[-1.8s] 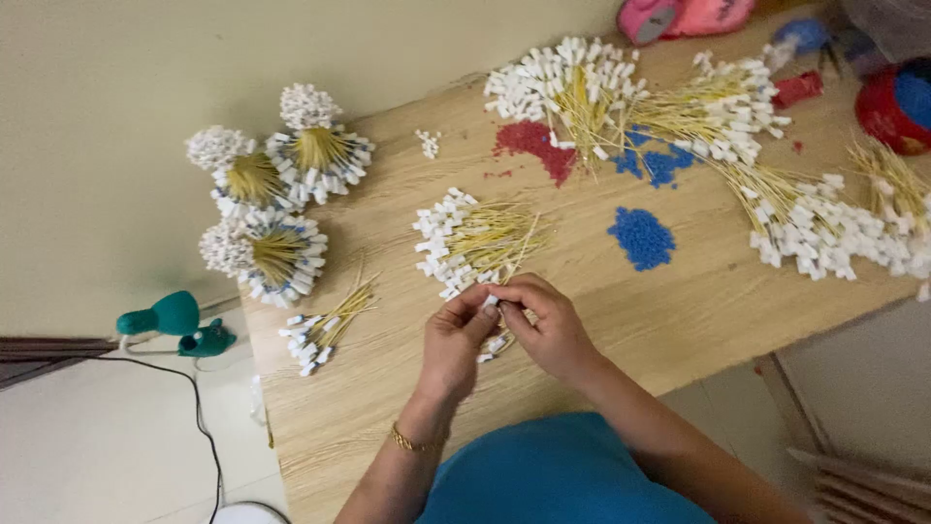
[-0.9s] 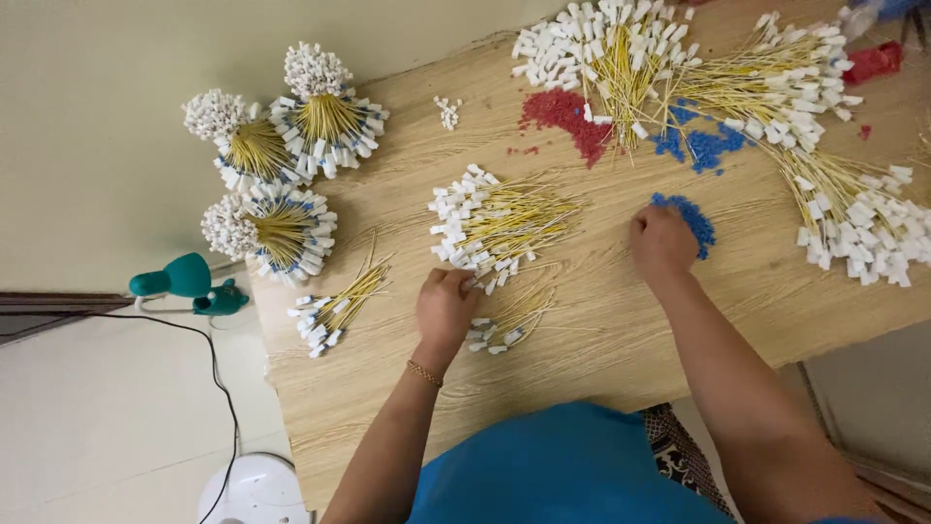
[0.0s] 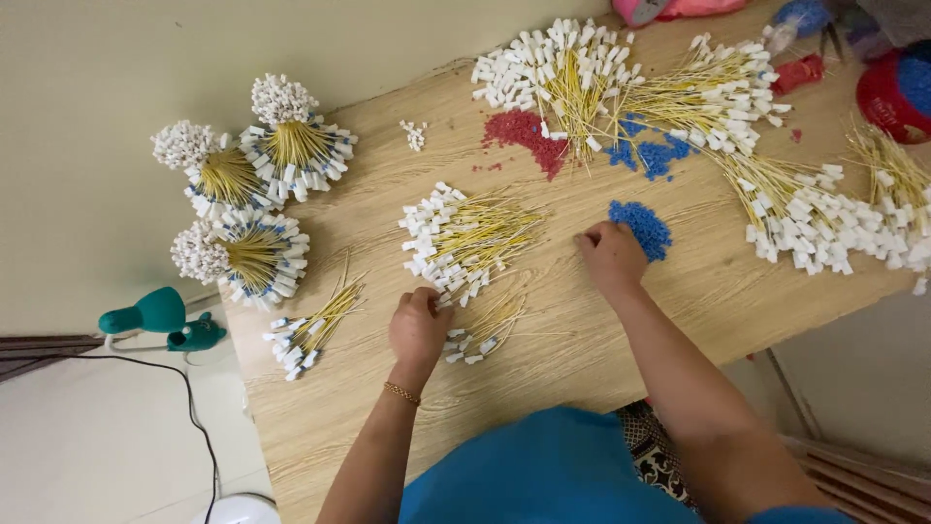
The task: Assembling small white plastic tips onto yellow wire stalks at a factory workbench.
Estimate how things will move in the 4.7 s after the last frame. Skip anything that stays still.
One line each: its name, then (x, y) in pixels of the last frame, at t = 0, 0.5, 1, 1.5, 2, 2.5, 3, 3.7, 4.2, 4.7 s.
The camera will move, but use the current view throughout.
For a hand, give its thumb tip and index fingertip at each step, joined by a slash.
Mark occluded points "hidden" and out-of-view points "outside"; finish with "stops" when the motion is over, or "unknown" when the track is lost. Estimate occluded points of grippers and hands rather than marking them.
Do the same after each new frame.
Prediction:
yellow wire with white plastic tip: hidden (461, 283) (481, 246) (472, 307) (471, 303) hidden hidden hidden hidden hidden
yellow wire with white plastic tip: hidden hidden hidden hidden hidden hidden (460, 281) (497, 274) (509, 275) (501, 271)
left hand: (448, 310)/(435, 298) (444, 303)/(438, 297) (466, 300)/(471, 285) (472, 324)/(471, 308) (470, 312)/(471, 299) (445, 330)/(436, 317) (447, 301)/(439, 299) (490, 325)/(488, 311) (491, 325)/(484, 307) (485, 315)/(485, 296)
right hand: (578, 239)/(589, 238) (571, 242)/(576, 239) (484, 294)/(478, 283) (480, 321)/(470, 306) (487, 319)/(473, 298) (587, 241)/(599, 237) (560, 244)/(564, 247) (493, 314)/(487, 306) (500, 313)/(492, 308) (496, 319)/(480, 298)

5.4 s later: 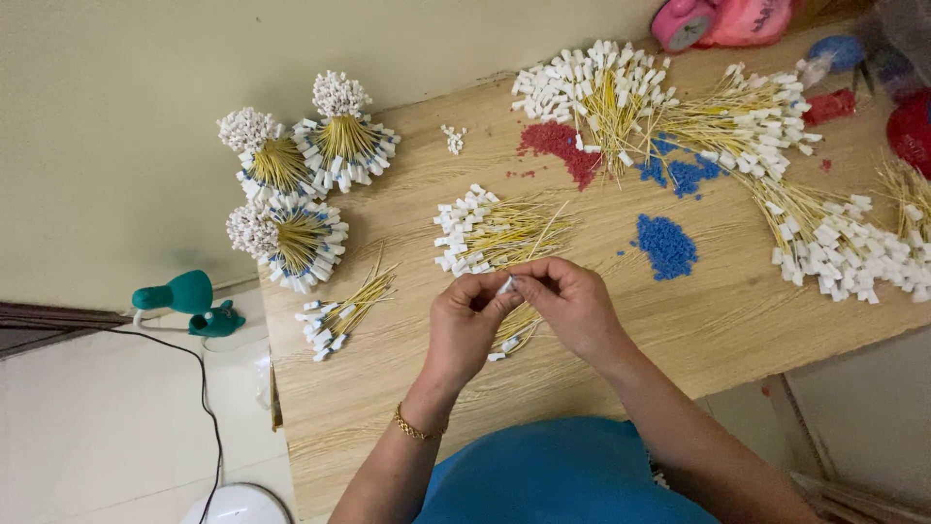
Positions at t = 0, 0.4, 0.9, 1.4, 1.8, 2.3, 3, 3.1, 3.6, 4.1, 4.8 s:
yellow wire with white plastic tip: (529, 253) (522, 252) (516, 253) (487, 321) hidden hidden hidden hidden hidden hidden hidden
yellow wire with white plastic tip: hidden hidden hidden hidden hidden (510, 238) (522, 268) (523, 267) (510, 272) hidden hidden
left hand: (514, 294)/(509, 281) (511, 296)/(504, 282) (501, 293)/(496, 282) (473, 337)/(464, 316) (490, 294)/(480, 289) (496, 281)/(490, 262) (508, 313)/(504, 299) (506, 311)/(504, 294) (493, 300)/(493, 290) (482, 310)/(474, 301) (499, 247)/(504, 235)
right hand: (521, 281)/(511, 271) (518, 281)/(509, 275) (519, 297)/(501, 276) (616, 252)/(623, 242) (598, 257)/(603, 258) (532, 272)/(528, 262) (515, 309)/(503, 293) (516, 310)/(500, 292) (508, 300)/(493, 282) (618, 242)/(625, 244) (578, 258)/(573, 252)

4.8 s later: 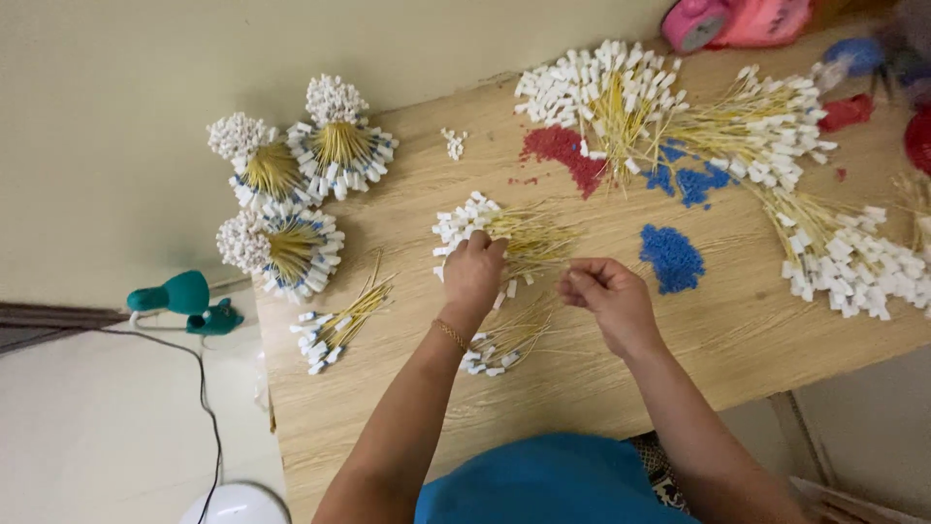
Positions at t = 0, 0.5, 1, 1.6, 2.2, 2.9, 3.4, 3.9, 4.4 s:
yellow wire with white plastic tip: (509, 245) (523, 203) (531, 276) (528, 297) (529, 296) hidden hidden hidden hidden
left hand: (495, 258)/(501, 246) (500, 263)/(504, 252) (520, 348)/(519, 319) (525, 364)/(524, 336) (507, 333)/(510, 315) (491, 325)/(484, 316) (490, 297)/(472, 290) (464, 269)/(447, 252) (478, 230)/(479, 225)
right hand: (580, 274)/(574, 268) (552, 278)/(547, 269) (528, 336)/(522, 329) (535, 346)/(525, 336) (524, 331)/(515, 316) (627, 265)/(635, 265) (590, 282)/(584, 276) (503, 298)/(507, 293) (510, 289)/(512, 286)

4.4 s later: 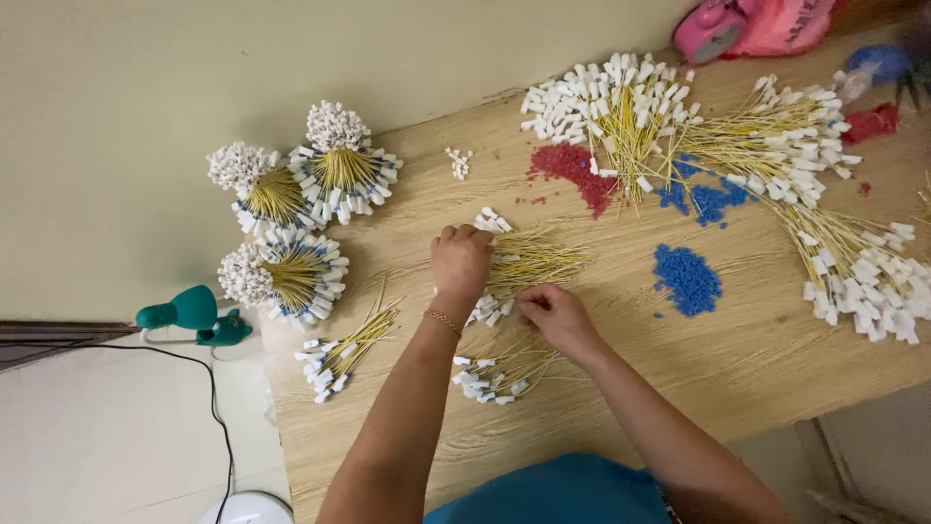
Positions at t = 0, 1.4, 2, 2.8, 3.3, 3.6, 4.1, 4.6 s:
yellow wire with white plastic tip: hidden (560, 384) (501, 355) hidden hidden hidden hidden hidden
yellow wire with white plastic tip: hidden hidden hidden hidden (476, 282) (517, 297) (534, 363) (543, 344)
left hand: (487, 246)/(488, 240) (540, 469)/(545, 438) (486, 366)/(492, 354) (450, 290)/(442, 268) (460, 292)/(457, 285) (485, 333)/(485, 313) (521, 414)/(521, 387) (515, 386)/(516, 364)
right hand: (520, 306)/(521, 302) (555, 432)/(546, 412) (581, 331)/(584, 318) (638, 324)/(643, 322) (579, 308)/(572, 300) (534, 337)/(525, 328) (528, 415)/(521, 400) (537, 406)/(522, 386)

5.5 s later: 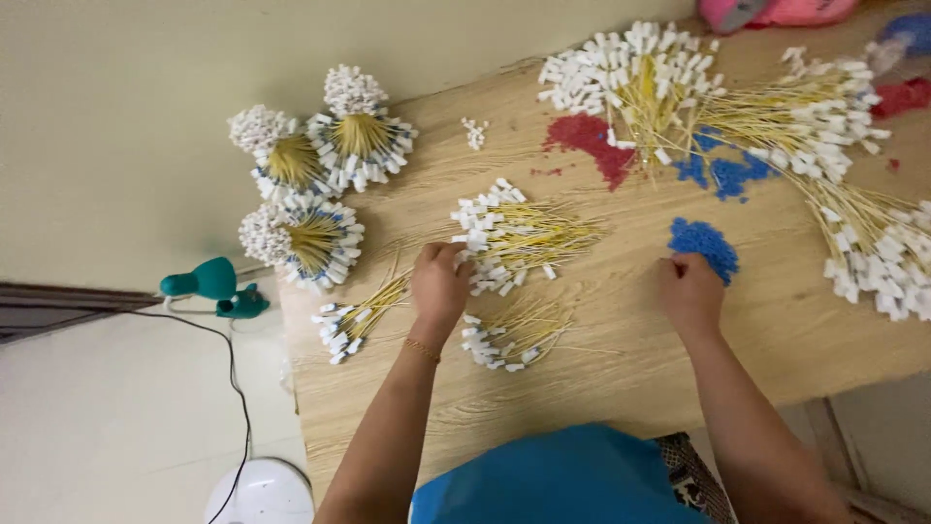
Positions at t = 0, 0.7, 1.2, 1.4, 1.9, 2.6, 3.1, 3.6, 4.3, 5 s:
yellow wire with white plastic tip: hidden (488, 253) (546, 269) (564, 281) (568, 290) hidden hidden hidden hidden hidden
yellow wire with white plastic tip: hidden hidden hidden hidden hidden hidden hidden hidden (483, 278) (536, 306)
small blue plastic insert: hidden hidden hidden hidden hidden hidden hidden (649, 262) (593, 289) hidden
left hand: (469, 264)/(462, 249) (470, 261)/(469, 252) (534, 330)/(540, 305) (538, 338)/(546, 313) (538, 328)/(548, 308) (465, 288)/(459, 276) (464, 273)/(459, 261) (464, 274)/(459, 272) (469, 283)/(464, 282) (523, 349)/(524, 327)
right hand: (662, 261)/(671, 264) (598, 270)/(590, 260) (549, 319)/(543, 305) (548, 330)/(544, 317) (552, 339)/(541, 315) (631, 309)/(636, 295) (678, 267)/(682, 251) (652, 266)/(656, 259) (595, 296)/(594, 286) (546, 347)/(539, 335)

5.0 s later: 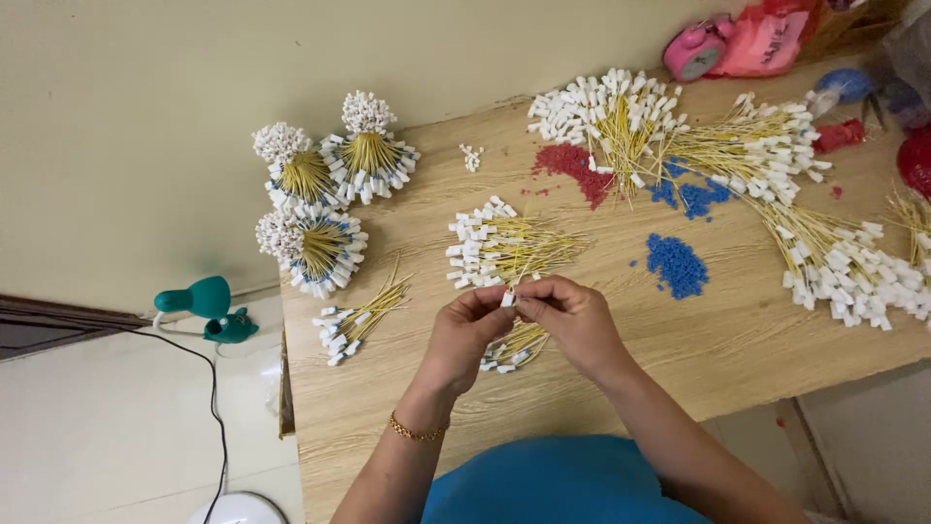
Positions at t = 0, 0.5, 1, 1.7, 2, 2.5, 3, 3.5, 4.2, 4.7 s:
yellow wire with white plastic tip: (516, 272) (539, 269) (531, 269) hidden hidden hidden hidden hidden hidden hidden
yellow wire with white plastic tip: hidden hidden hidden hidden hidden hidden (493, 269) (529, 257) (511, 289) hidden
left hand: (507, 312)/(507, 295) (527, 322)/(528, 304) (519, 309)/(520, 293) (471, 308)/(468, 299) (485, 285)/(479, 279) (463, 271)/(459, 266) (478, 280)/(474, 276) (517, 308)/(518, 294) (498, 307)/(499, 300) (463, 269)/(453, 258)
right hand: (526, 305)/(519, 296) (536, 313)/(533, 306) (533, 313)/(522, 296) (620, 255)/(630, 265) (613, 260)/(620, 269) (564, 272)/(562, 267) (539, 276)/(533, 268) (524, 296)/(516, 289) (531, 309)/(523, 290) (642, 278)/(648, 282)

